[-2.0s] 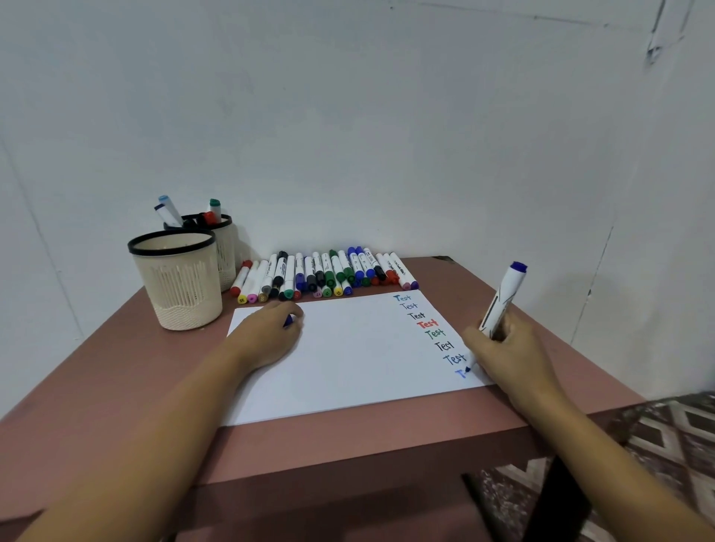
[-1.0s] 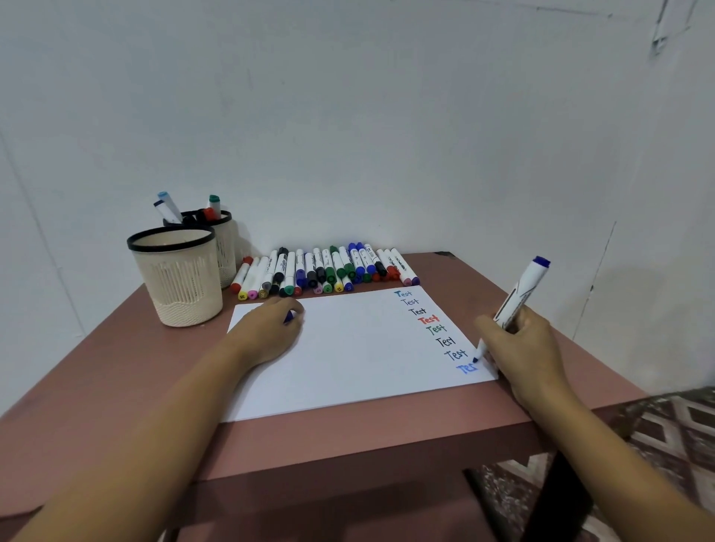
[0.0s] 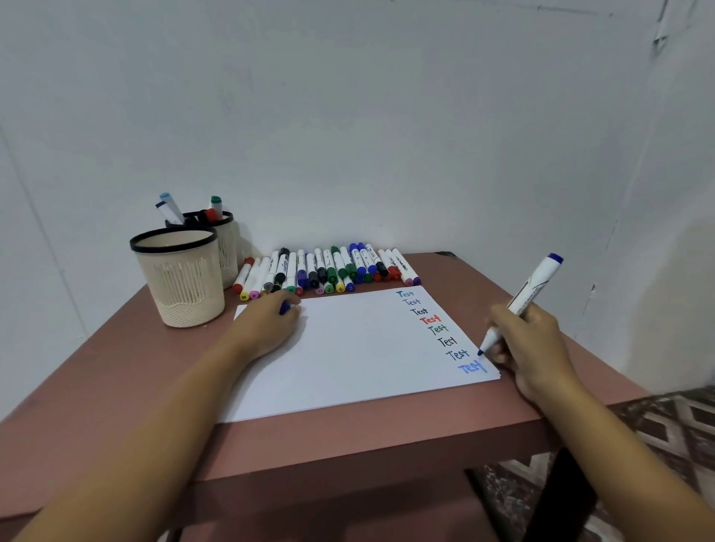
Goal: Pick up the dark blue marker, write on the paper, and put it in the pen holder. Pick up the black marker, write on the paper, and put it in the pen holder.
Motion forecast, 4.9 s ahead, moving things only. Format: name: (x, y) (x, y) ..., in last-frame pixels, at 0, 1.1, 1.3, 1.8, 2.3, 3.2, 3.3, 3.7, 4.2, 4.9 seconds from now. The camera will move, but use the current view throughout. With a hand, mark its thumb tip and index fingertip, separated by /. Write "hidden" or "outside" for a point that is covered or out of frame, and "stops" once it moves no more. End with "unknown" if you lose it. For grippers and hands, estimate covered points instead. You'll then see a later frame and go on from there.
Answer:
dark blue marker: (523, 300) (358, 251) (344, 260) (346, 260) (339, 260) (178, 149) (176, 157) (203, 214) (203, 207) (203, 207)
dark blue marker cap: (285, 307) (303, 292) (305, 292) (299, 286) (293, 275) (146, 110) (155, 120) (200, 208) stops
left hand: (297, 299)/(300, 295) (310, 288)/(305, 256) (315, 289)/(313, 254) (315, 276)/(321, 293) (308, 269)/(315, 274) (157, 116)/(145, 104) (163, 128)/(154, 117) (206, 207)/(206, 214) (278, 209)/(292, 205) (307, 304)/(307, 307)
right hand: (491, 317)/(494, 321) (333, 256)/(327, 263) (320, 265)/(316, 271) (322, 261)/(323, 273) (323, 256)/(319, 266) (326, 300)/(320, 297) (325, 300)/(319, 297) (321, 300)/(316, 299) (325, 302)/(320, 301) (309, 280)/(317, 269)

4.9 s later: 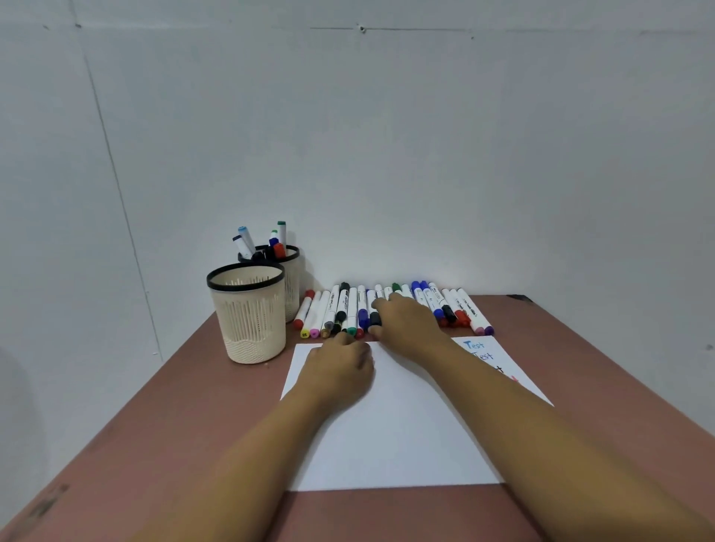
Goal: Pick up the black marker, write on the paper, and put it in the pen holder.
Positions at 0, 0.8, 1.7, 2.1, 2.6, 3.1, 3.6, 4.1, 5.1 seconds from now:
black marker: (373, 308) (376, 308) (417, 317) (412, 315) (415, 315) (414, 321) (413, 317) (394, 331) (399, 338)
black marker cap: (375, 320) (406, 314) (385, 341) (381, 341) (383, 344) (384, 347) (388, 339) stops
left hand: (368, 349)/(367, 351) (376, 314)/(382, 335) (408, 328)/(393, 349) (413, 326)/(413, 342) (395, 334)/(391, 341) (409, 333)/(390, 350) (413, 333)/(405, 347) (378, 326)/(387, 327) (360, 341)/(373, 340)
right hand: (371, 322)/(379, 310) (400, 314)/(397, 306) (408, 300)/(413, 325) (408, 297)/(413, 324) (409, 296)/(411, 322) (411, 298)/(417, 323) (407, 298)/(411, 323) (388, 335)/(402, 323) (384, 332)/(397, 330)

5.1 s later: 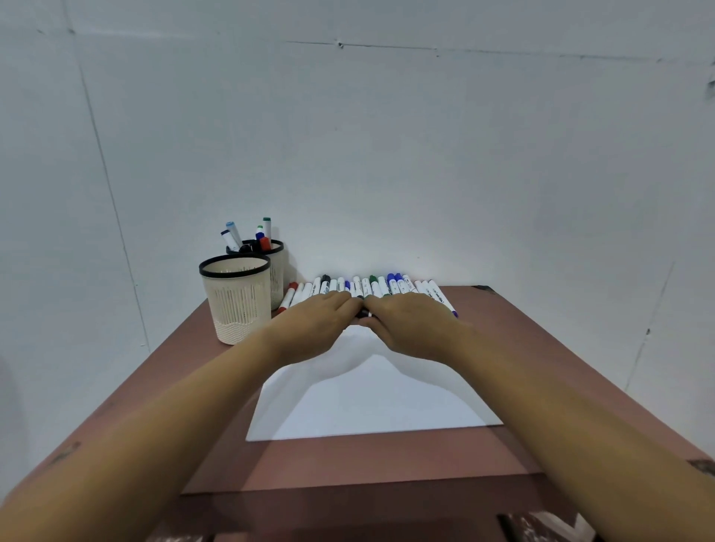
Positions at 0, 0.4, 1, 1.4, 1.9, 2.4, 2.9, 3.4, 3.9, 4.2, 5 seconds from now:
black marker: (370, 314) (369, 315) (367, 317) (366, 324) (384, 314) (427, 305) (462, 279) (451, 292) (443, 298) stops
black marker cap: (362, 313) (361, 315) (359, 321) (358, 325) (345, 317) (332, 309) (341, 334) stops
left hand: (338, 321)/(349, 320) (337, 318)/(347, 319) (325, 329)/(329, 321) (362, 323)/(348, 325) (340, 307)/(326, 309) (336, 308)/(323, 314) (349, 331)/(343, 334) stops
right hand: (358, 311)/(370, 311) (357, 316)/(364, 316) (361, 317)/(368, 316) (361, 324)/(368, 326) (368, 315)/(397, 326) (423, 294)/(394, 287) (442, 275)/(431, 287) (428, 302)/(427, 310) (421, 311)/(424, 314) stops

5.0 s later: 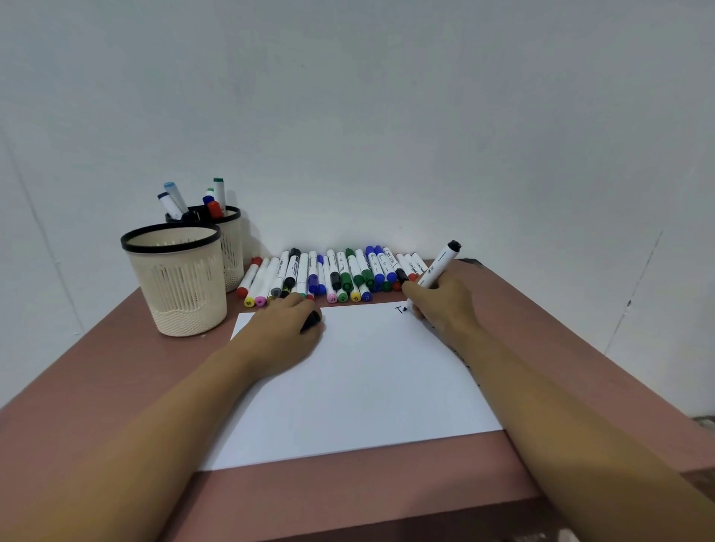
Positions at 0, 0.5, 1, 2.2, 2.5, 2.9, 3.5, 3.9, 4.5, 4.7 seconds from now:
black marker: (433, 274) (438, 272) (436, 273) (455, 268) (440, 254) (402, 262) (384, 271) (363, 278) (335, 316) (333, 319)
black marker cap: (311, 321) (311, 321) (311, 320) (308, 318) (299, 289) (323, 298) (341, 294) (319, 295) (308, 318) (309, 321)
left hand: (321, 318)/(318, 318) (321, 318)/(318, 318) (321, 319)/(318, 319) (320, 316)/(319, 314) (312, 284)/(309, 294) (332, 298)/(336, 284) (342, 292)/(349, 297) (340, 285)/(344, 292) (305, 275)/(306, 319) (306, 283)/(308, 325)
right hand: (406, 287)/(415, 293) (410, 282)/(419, 289) (409, 284)/(421, 291) (429, 278)/(426, 282) (413, 260)/(410, 265) (370, 270)/(372, 273) (351, 277)/(346, 292) (376, 243)/(361, 265) (335, 323)/(345, 318) (339, 319)/(353, 316)

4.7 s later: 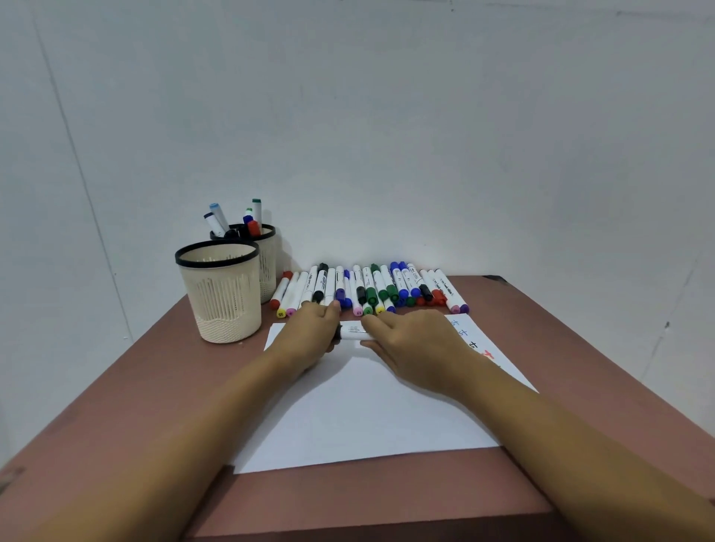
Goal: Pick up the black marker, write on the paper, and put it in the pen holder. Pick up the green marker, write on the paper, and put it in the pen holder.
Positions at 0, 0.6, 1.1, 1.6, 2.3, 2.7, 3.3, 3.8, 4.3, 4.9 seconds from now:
black marker: (360, 331) (361, 319) (363, 306) (294, 238) (253, 202) (264, 214) (264, 228) stops
black marker cap: (337, 332) (336, 319) (332, 286) (272, 216) (245, 185) (264, 208) (264, 227) stops
green marker: (369, 285) (369, 285) (369, 285) (369, 285) (369, 285) (369, 285) (369, 285) (367, 280) (367, 267) (359, 277)
green marker cap: (372, 296) (372, 296) (372, 296) (372, 296) (372, 296) (372, 296) (372, 296) (369, 291) (381, 275) (331, 300)
left hand: (335, 297)/(336, 336) (337, 283)/(339, 317) (323, 273)/(325, 277) (266, 203)/(262, 206) (243, 178)/(241, 172) (262, 208)/(259, 225) (359, 334)/(350, 340) (358, 332)/(352, 331) (353, 306)/(356, 319) (346, 292)/(343, 305)
right hand: (365, 332)/(378, 329) (361, 321)/(369, 317) (365, 336)/(386, 277) (369, 338)/(386, 305) (382, 328)/(383, 317) (383, 329)/(383, 316) (385, 331)/(386, 325) (362, 292)/(377, 297) (387, 271)/(399, 292) (369, 284)/(371, 288)

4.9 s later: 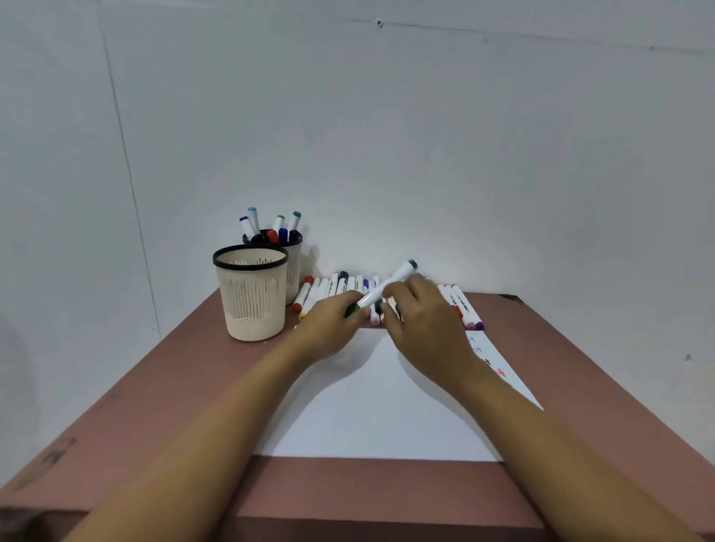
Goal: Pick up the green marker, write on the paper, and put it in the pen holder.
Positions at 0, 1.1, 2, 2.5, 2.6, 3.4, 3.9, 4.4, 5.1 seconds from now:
green marker: (382, 288) (392, 327) (384, 334) (384, 329) (387, 325) (440, 324) (484, 296) (480, 312) (475, 312)
green marker cap: (353, 308) hidden (372, 333) (376, 327) (376, 322) (350, 326) (353, 342) stops
left hand: (368, 302)/(364, 313) (381, 328)/(356, 331) (374, 327)/(354, 329) (342, 332)/(339, 333) (347, 320)/(339, 332) (353, 321)/(348, 325) (363, 341)/(363, 337) stops
right hand: (392, 296)/(393, 300) (383, 326)/(389, 326) (378, 338)/(394, 340) (367, 330)/(389, 339) (366, 326)/(400, 342) (434, 302)/(409, 293) (463, 298)/(452, 319) (452, 326)/(457, 328) (450, 327)/(457, 329)

